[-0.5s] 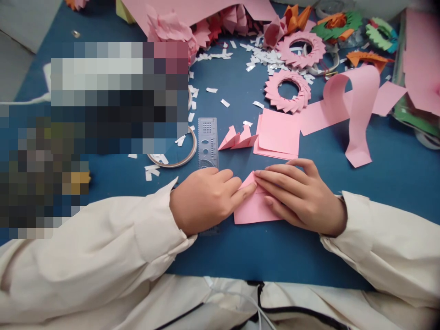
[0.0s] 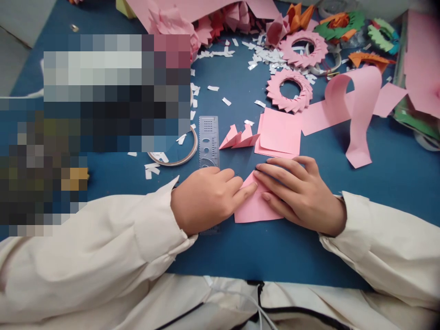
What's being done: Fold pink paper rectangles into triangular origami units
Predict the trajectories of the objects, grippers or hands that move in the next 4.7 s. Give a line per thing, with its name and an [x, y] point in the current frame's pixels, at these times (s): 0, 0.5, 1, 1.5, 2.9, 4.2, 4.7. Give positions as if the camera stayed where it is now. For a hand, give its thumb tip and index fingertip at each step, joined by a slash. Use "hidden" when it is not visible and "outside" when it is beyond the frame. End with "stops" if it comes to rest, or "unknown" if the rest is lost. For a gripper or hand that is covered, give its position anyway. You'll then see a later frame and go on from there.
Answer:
right hand: [266, 192]/[255, 176] [272, 186]/[262, 175] [264, 190]/[256, 173] [267, 188]/[258, 176] [284, 191]/[295, 205] [279, 202]/[272, 198] [279, 209]/[270, 200]

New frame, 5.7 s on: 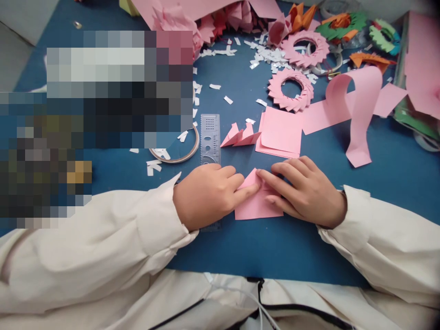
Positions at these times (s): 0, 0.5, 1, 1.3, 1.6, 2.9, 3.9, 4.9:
left hand: [241, 187]/[256, 182] [242, 188]/[257, 187] [241, 189]/[256, 187] [242, 188]/[256, 185] [241, 188]/[253, 185] [242, 189]/[256, 187] [248, 197]/[262, 187] [245, 198]/[257, 184]
right hand: [265, 199]/[260, 174] [276, 211]/[271, 187] [279, 207]/[289, 205] [271, 202]/[268, 188] [267, 202]/[264, 188] [289, 208]/[292, 209] [278, 208]/[283, 205] [272, 200]/[278, 200]

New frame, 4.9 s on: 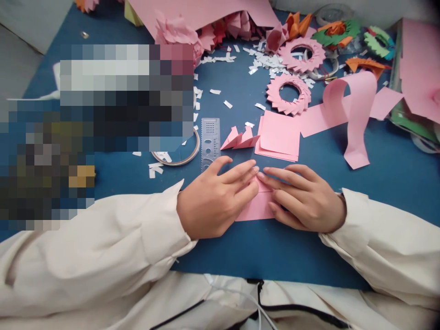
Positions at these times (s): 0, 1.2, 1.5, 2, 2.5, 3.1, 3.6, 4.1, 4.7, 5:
pink paper folded to a point: [258, 198] [257, 190] [257, 187] [257, 185] [258, 178] stops
left hand: [244, 200]/[256, 186] [249, 208]/[244, 206] [244, 195]/[248, 196] [248, 208]/[254, 201] [250, 208]/[256, 194] [252, 212]/[257, 195] [256, 216]/[258, 194] [254, 215]/[258, 194] [251, 208]/[253, 192] [252, 207]/[250, 193]
right hand: [271, 201]/[277, 202] [276, 204]/[273, 200] [273, 194]/[268, 190] [270, 201]/[270, 193] [273, 192]/[272, 188] [273, 191]/[271, 186] [273, 192]/[270, 186] [270, 209]/[268, 199] [270, 208]/[267, 194] [271, 205]/[267, 193]

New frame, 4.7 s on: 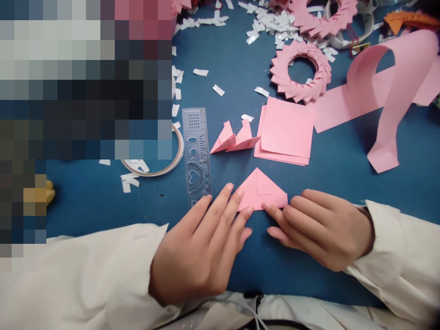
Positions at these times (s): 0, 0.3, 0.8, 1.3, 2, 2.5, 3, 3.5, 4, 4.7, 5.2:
left hand: [249, 230]/[251, 210] [250, 230]/[248, 212] [241, 228]/[240, 209] [242, 230]/[236, 213] [244, 225]/[235, 219] [244, 224]/[234, 224] [242, 225]/[231, 224] [244, 226]/[233, 218] [251, 226]/[253, 210] [245, 213]/[236, 206] [241, 204]/[228, 207]
right hand: [273, 227]/[270, 212] [274, 224]/[269, 210] [274, 224]/[269, 211] [273, 226]/[268, 211] [264, 244]/[244, 212] [261, 259]/[237, 217] [269, 264]/[256, 216] [272, 261]/[287, 227] [270, 227]/[278, 212] [279, 216]/[283, 215] [276, 200]/[290, 201]

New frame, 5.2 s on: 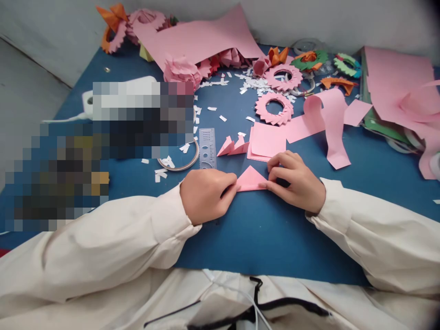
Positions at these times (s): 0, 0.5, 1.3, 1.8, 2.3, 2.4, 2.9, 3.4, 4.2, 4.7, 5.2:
left hand: [238, 186]/[229, 193] [237, 184]/[226, 192] [243, 191]/[236, 192] [239, 186]/[234, 191] [237, 185]/[229, 191] [237, 185]/[229, 191] [237, 185]/[239, 186] [238, 192]/[248, 189] stops
right hand: [262, 185]/[273, 186] [262, 182]/[272, 185] [262, 191]/[261, 186] [264, 186]/[269, 187] [261, 184]/[274, 186] [261, 184]/[274, 186] [263, 182]/[268, 179] [266, 190]/[256, 192] [266, 196]/[256, 194] [272, 194]/[255, 193] [272, 192]/[260, 194]

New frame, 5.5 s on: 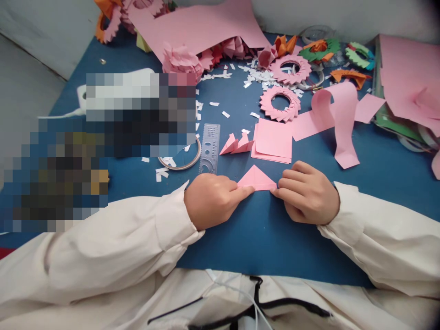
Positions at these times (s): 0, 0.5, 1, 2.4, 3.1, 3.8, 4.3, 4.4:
left hand: [241, 192]/[252, 190] [242, 193]/[252, 190] [241, 193]/[253, 189] [238, 197]/[250, 193] [230, 201]/[243, 195] [227, 205]/[234, 196] [244, 202]/[247, 195] [246, 202]/[252, 192]
right hand: [280, 193]/[285, 201] [275, 202]/[268, 196] [267, 208]/[262, 194] [271, 199]/[285, 203] stops

